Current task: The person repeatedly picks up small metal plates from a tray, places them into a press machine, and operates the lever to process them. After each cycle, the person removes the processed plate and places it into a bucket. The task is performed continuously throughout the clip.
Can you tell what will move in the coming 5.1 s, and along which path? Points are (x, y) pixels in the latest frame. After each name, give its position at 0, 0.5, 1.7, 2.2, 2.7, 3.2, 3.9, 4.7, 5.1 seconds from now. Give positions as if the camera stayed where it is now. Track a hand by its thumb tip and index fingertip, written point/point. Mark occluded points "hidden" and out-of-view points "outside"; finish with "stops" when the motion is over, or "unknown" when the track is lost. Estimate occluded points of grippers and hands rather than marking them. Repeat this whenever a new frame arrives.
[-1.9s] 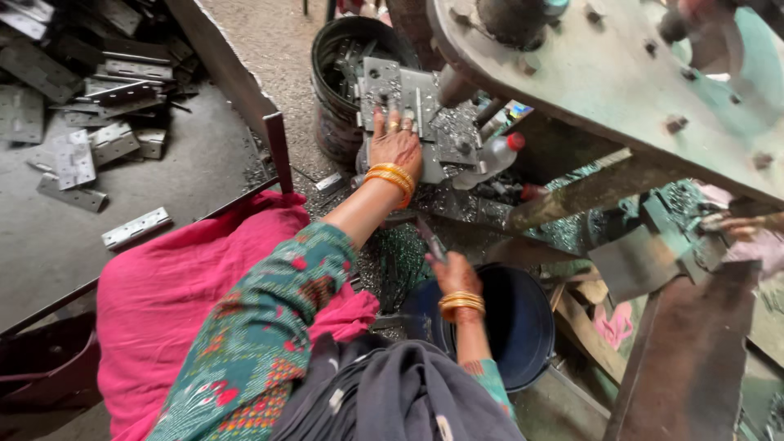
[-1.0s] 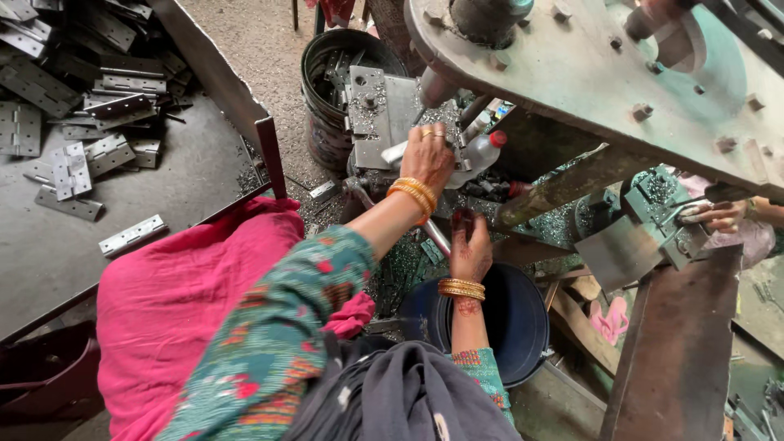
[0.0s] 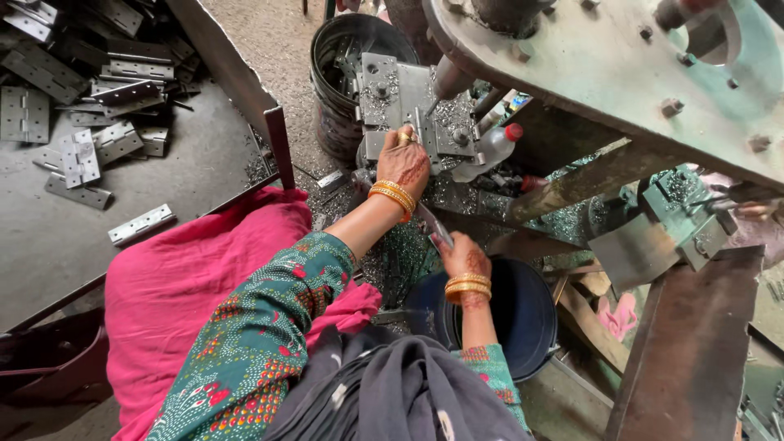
steel hinge plate: (418, 130) (418, 109) (399, 89) hidden hidden hidden hidden hidden hidden
steel hinge plate: hidden hidden hidden hidden (162, 143) (379, 132) (422, 123) (420, 103) (418, 88)
left hand: (409, 155)/(403, 155) (414, 139)/(411, 136) (400, 125)/(398, 120) (180, 130)/(165, 119) (180, 154)/(172, 148) (359, 142)/(371, 132) (419, 148)/(412, 153) (399, 120)/(395, 106) (410, 117)/(408, 109)
right hand: (431, 240)/(443, 248) (432, 239)/(446, 252) (441, 237)/(456, 232) (453, 226)/(467, 231) (449, 227)/(461, 233) (449, 217)/(460, 219) (431, 245)/(442, 245) (430, 245)/(443, 253) (428, 244)/(444, 252)

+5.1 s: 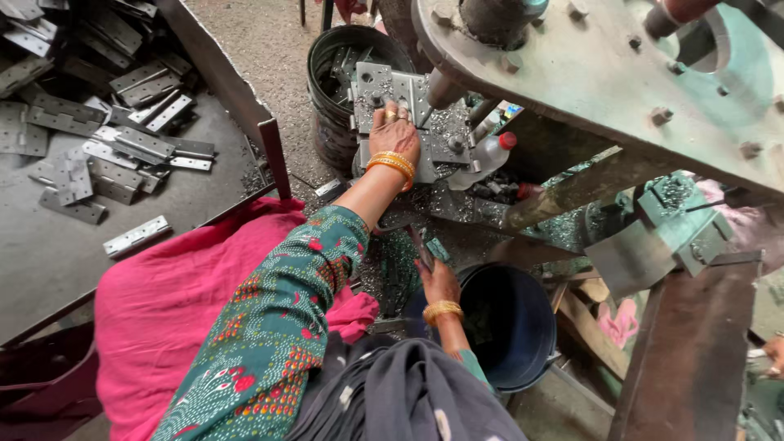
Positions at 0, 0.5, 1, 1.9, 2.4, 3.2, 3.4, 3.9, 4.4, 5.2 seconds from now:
metal press lever: (416, 240) (430, 229) (431, 230) (421, 239) (427, 233) (436, 233) (433, 234) (427, 230) stops
steel hinge plate: (410, 100) (436, 187) (415, 164) (414, 126) (412, 110) (279, 186) hidden hidden hidden hidden
steel hinge plate: hidden hidden hidden hidden hidden hidden (208, 161) (222, 178) (365, 140) (417, 140)
left hand: (403, 128)/(401, 121) (419, 193)/(424, 184) (407, 192)/(400, 183) (412, 146)/(404, 145) (403, 141)/(402, 133) (285, 203)/(281, 189) (189, 155)/(186, 133) (220, 191)/(214, 184) (367, 147)/(371, 137) (421, 165)/(410, 152)
right hand: (422, 254)/(437, 262) (452, 223)/(462, 219) (450, 221)/(457, 225) (423, 256)/(434, 262) (426, 257)/(442, 266) (446, 257)/(465, 256) (443, 259)/(462, 258) (439, 254)/(454, 252) (430, 243)/(449, 247) (430, 251)/(445, 255)

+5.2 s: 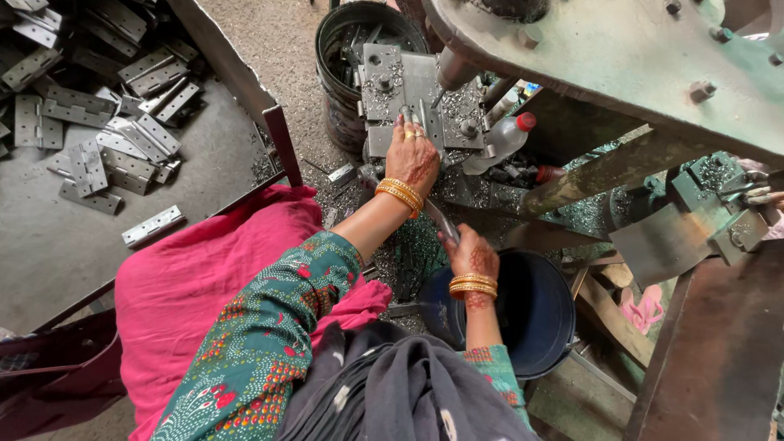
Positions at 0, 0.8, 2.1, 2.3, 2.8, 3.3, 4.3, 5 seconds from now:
metal press lever: (435, 214) (433, 216) (446, 221) (446, 220) (433, 225) (434, 230) (437, 218) (430, 223)
steel hinge plate: (420, 124) (416, 99) (428, 124) (425, 152) (426, 115) (426, 111) (416, 90) (347, 172)
left hand: (425, 150)/(413, 137) (417, 131)/(415, 116) (441, 141)/(433, 136) (416, 171)/(409, 158) (427, 136)/(414, 133) (427, 135)/(421, 119) (417, 132)/(414, 122) (341, 180)/(339, 162)
right hand: (436, 239)/(452, 243) (437, 244)/(450, 252) (472, 206)/(478, 206) (474, 206)/(475, 212) (431, 242)/(444, 247) (429, 242)/(444, 247) (441, 239)/(458, 244) (454, 230)/(462, 233)

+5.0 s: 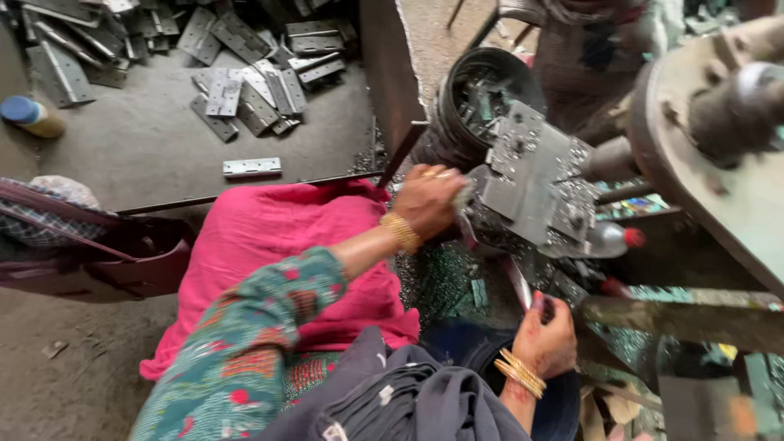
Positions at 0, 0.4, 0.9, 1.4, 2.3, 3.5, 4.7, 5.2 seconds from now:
metal press lever: (516, 274) (519, 273) (518, 267) (522, 267) (495, 280) (487, 278) (514, 276) (508, 269)
steel hinge plate: hidden hidden hidden (351, 131) (542, 180) (546, 146) (536, 187) (543, 182)
left hand: (454, 198)/(461, 181) (336, 52)/(314, 16) (341, 118)/(347, 108) (353, 132)/(351, 123) (534, 204)/(529, 187) (535, 171)/(537, 156) (527, 216)/(517, 212) (519, 182)/(513, 178)
right hand: (539, 293)/(544, 298) (543, 295)/(545, 311) (540, 291)/(551, 303) (534, 287)/(546, 295) (486, 294)/(493, 310) (492, 293)/(495, 303) (537, 283)/(538, 292) (504, 288)/(504, 306)

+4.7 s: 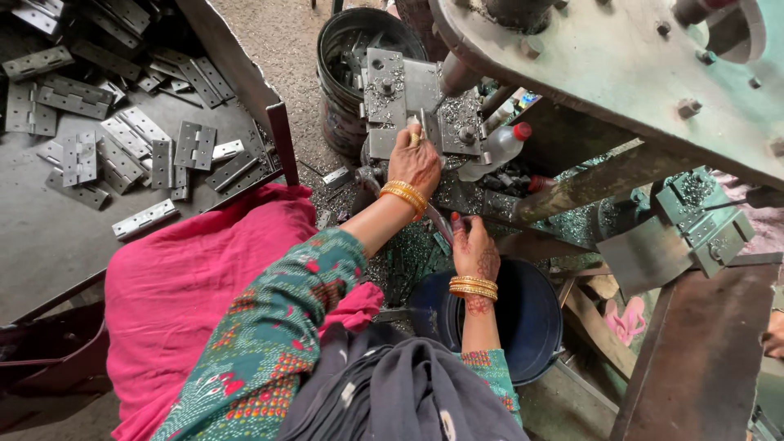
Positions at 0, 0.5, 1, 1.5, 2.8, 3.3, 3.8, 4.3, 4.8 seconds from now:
steel hinge plate: (421, 130) (428, 123) (421, 106) (430, 97) hidden hidden hidden hidden hidden
steel hinge plate: (195, 145) (195, 145) (195, 145) (195, 145) (195, 145) (195, 145) (202, 124) (199, 124) (423, 140)
left hand: (425, 160)/(415, 159) (408, 132)/(400, 130) (400, 110)/(403, 109) (417, 121)/(417, 107) (243, 188)/(223, 170) (246, 187)/(232, 149) (213, 150)/(189, 132) (201, 136)/(190, 127) (431, 162)/(431, 146)
right hand: (455, 216)/(464, 225) (437, 235)/(448, 251) (429, 239)/(441, 251) (428, 242)/(442, 255) (435, 247)/(450, 256) (432, 246)/(448, 256) (436, 242)/(453, 252) (440, 246)/(456, 253) (436, 235)/(453, 238)

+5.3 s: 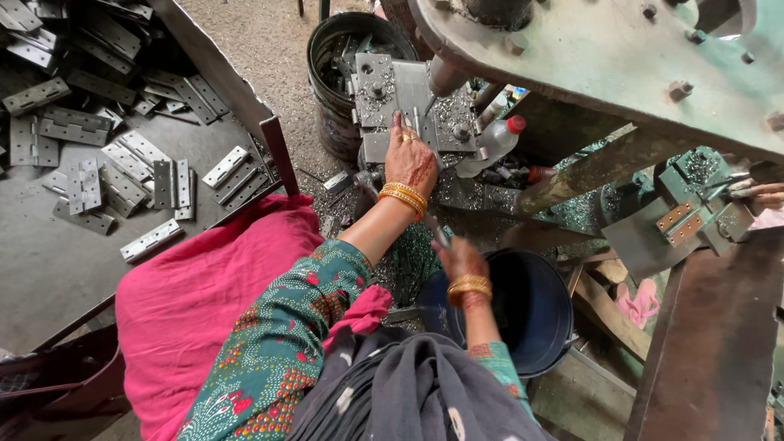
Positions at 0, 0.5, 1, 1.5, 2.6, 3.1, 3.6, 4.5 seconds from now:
metal press lever: (432, 225) (420, 239) (428, 236) (430, 227) (436, 215) (432, 230) (424, 234) (429, 230)
steel hinge plate: (415, 127) (412, 123) (415, 109) (411, 106) (419, 130) (419, 120) (415, 108) (405, 114)
left hand: (422, 155)/(410, 143) (418, 146)/(410, 129) (413, 142)/(409, 130) (408, 150)/(405, 126) (425, 155)/(417, 155) (415, 147)/(412, 140) (407, 137)/(403, 124) (233, 181)/(227, 175)
right hand: (433, 245)/(447, 248) (428, 249)/(443, 255) (431, 250)/(444, 257) (442, 236)/(457, 232) (447, 230)/(459, 238) (444, 240)/(448, 256) (437, 240)/(444, 259) (475, 231)/(474, 223)

